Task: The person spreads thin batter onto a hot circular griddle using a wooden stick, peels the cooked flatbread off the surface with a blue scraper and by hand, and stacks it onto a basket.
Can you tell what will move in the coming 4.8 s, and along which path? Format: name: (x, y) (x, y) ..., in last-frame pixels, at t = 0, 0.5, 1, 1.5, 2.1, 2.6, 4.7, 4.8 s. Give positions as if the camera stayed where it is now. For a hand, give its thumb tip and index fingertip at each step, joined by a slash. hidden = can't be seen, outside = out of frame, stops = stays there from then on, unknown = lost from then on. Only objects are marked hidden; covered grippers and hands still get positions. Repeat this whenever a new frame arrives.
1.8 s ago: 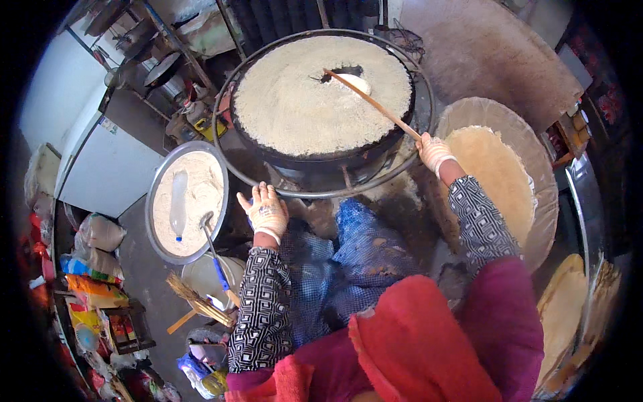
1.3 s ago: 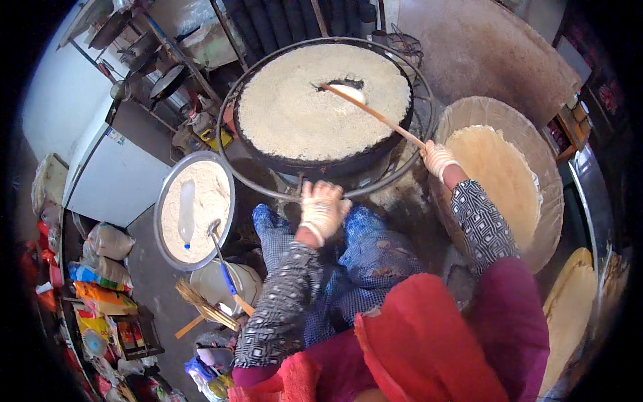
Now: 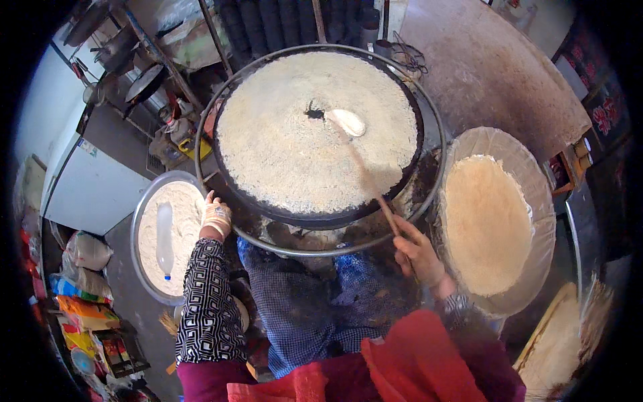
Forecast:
thin wooden spreading stick: (370, 186) (373, 188) (382, 188) (359, 214) (319, 171) (353, 207) (297, 177) (274, 195)
metal ladle with blue handle: (205, 290) (205, 290) (205, 290) (205, 284) (177, 265) (284, 130) (205, 277) (205, 277)
white lump of dough: (348, 123) (337, 114) (323, 125) (323, 125) (289, 109) (305, 112) hidden hidden
left hand: (224, 216)/(223, 217) (281, 243)/(278, 243) (312, 298)/(303, 277) (222, 304)/(206, 290) (207, 301)/(190, 285) (297, 170)/(280, 150) (359, 263)/(348, 242) (355, 286)/(354, 260)
right hand: (398, 238)/(395, 222) (390, 232)/(387, 216) (387, 226)/(382, 209) (364, 234)/(361, 215) (328, 207)/(330, 193) (363, 255)/(353, 242) (341, 225)/(335, 209) (332, 233)/(325, 215)

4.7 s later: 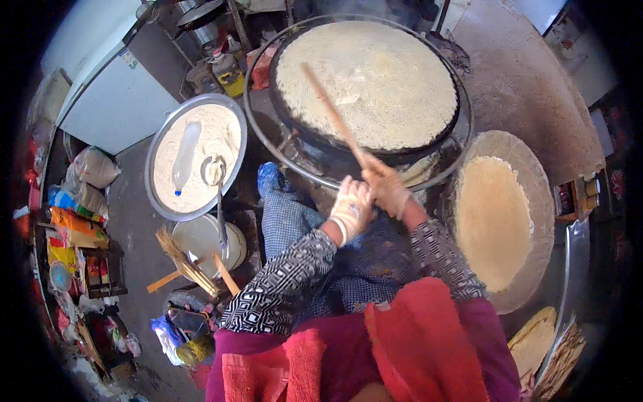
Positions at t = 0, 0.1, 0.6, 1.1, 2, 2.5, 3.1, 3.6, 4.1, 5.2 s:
thin wooden spreading stick: (337, 119) (314, 128) (378, 111) (414, 97) (390, 103) (339, 124) (421, 88) (445, 95) (295, 206) hidden
wide flat wooden stick: (226, 275) (226, 275) (226, 275) (226, 275) (226, 275) (226, 275) (226, 275) (226, 275) (226, 275) (376, 383)
left hand: (373, 213)/(368, 191) (366, 233)/(371, 207) (316, 188)/(310, 178) (352, 197)/(347, 185) (377, 203)/(372, 187) (365, 196)/(357, 185) (272, 164)/(270, 164) (248, 146)/(246, 149) (390, 233)/(385, 228) (347, 255)/(349, 248)
right hand: (367, 171)/(364, 156) (359, 175)/(355, 158) (396, 164)/(393, 155) (427, 141)/(431, 130) (417, 157)/(415, 139) (370, 179)/(365, 164) (448, 137)/(445, 122) (454, 142)/(456, 128) (356, 258)/(342, 248) (486, 360)/(443, 361)

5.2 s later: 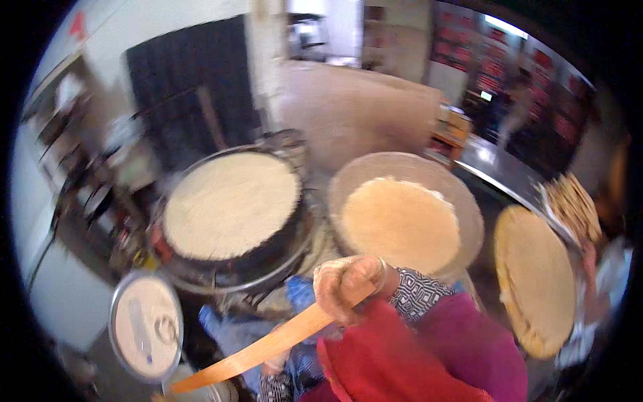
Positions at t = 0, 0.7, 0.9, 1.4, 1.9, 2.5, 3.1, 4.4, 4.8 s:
wide flat wooden stick: (273, 343) (269, 269) (301, 247) (276, 243) (242, 269) (253, 246) (226, 279) (253, 269) (284, 226)
left hand: (291, 333)/(290, 328) (271, 288)/(255, 262) (303, 266)/(292, 232) (273, 250)/(259, 225) (251, 284)/(221, 253) (246, 248)/(230, 226) (217, 308)/(209, 296) (244, 273)/(227, 252) (285, 235)/(269, 205)
right hand: (362, 284)/(353, 317) (332, 322)/(324, 300) (357, 315)/(353, 298) (322, 282)/(312, 273) (314, 317)/(303, 298) (297, 281)/(288, 274) (279, 311)/(270, 299) (319, 306)/(308, 301) (333, 290)/(332, 277)

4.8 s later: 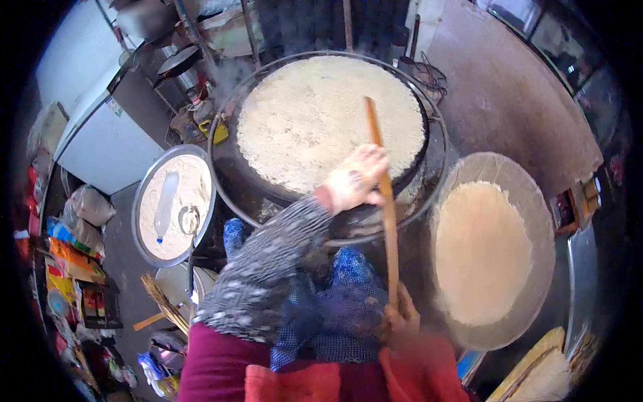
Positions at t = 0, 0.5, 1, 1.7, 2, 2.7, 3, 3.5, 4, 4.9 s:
wide flat wooden stick: (388, 201) (323, 203) (273, 222) (368, 214) (327, 212) (375, 202) (320, 189) (285, 197) (325, 252) (306, 189)
left hand: (381, 205)/(384, 157) (317, 199)/(307, 168) (281, 236)/(274, 224) (361, 218)/(361, 173) (323, 202)/(313, 172) (372, 189)/(375, 157) (309, 156)/(306, 135) (246, 227)/(245, 209) (340, 279)/(338, 240) (296, 179)/(287, 150)
right hand: (386, 306)/(396, 285) (370, 284)/(363, 265) (333, 286)/(333, 263) (389, 322)/(394, 300) (361, 301)/(355, 282) (371, 295)/(376, 276) (346, 258)/(339, 240) (333, 274)/(332, 252) (386, 338)/(388, 315) (347, 264)/(345, 249)

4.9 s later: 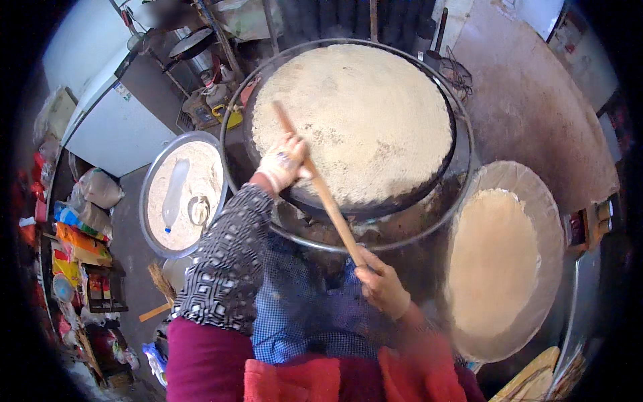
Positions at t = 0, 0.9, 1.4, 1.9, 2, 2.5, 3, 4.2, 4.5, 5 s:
wide flat wooden stick: (321, 189) (350, 182) (340, 217) (336, 196) (325, 199) (378, 181) (263, 253) hidden hidden (198, 332)
blue scraper: (463, 374) (463, 374) (463, 374) hidden hidden hidden hidden (456, 358) (444, 349) (350, 226)
left hand: (311, 176)/(303, 144) (339, 166)/(332, 141) (336, 229)/(326, 173) (316, 170)/(310, 142) (303, 179)/(296, 149) (283, 226)/(276, 213) (374, 318)/(373, 304) (339, 295)/(344, 287) (304, 291)/(306, 283) (278, 289)/(280, 279)
right hand: (360, 271)/(357, 253) (386, 268)/(376, 250) (374, 323)/(379, 299) (362, 274)/(354, 254) (353, 277)/(350, 258) (422, 262)/(427, 243) (349, 315)/(340, 294) (444, 366)/(457, 369) (436, 361)/(440, 355) (373, 227)/(365, 217)

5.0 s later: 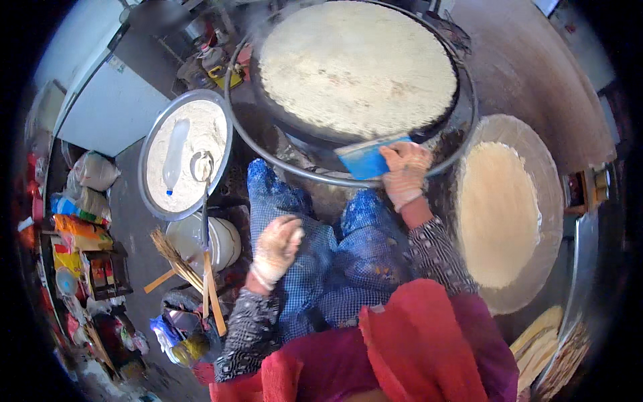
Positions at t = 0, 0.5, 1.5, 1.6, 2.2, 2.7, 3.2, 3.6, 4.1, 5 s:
blue scraper: (370, 159) (369, 147) (347, 151) (347, 153) (339, 138) (331, 136) (302, 111) (291, 93) (280, 90) (290, 63)
large thin flatbread: (358, 69) (358, 69) (358, 69) (358, 69) (358, 69) (356, 62) (351, 57) (353, 54) (352, 58) (366, 53)
left hand: (296, 232)/(297, 221) (224, 124)/(227, 101) (307, 211)/(285, 183) (306, 209)/(285, 182) unknown
right hand: (390, 163)/(383, 153) (395, 144)/(387, 139) (372, 143)/(370, 142) (373, 142)/(371, 140) (369, 133)/(367, 129) (362, 136)/(353, 128) (338, 118)/(328, 107) (327, 106)/(320, 94) (314, 105)/(312, 94) (310, 87)/(311, 80)

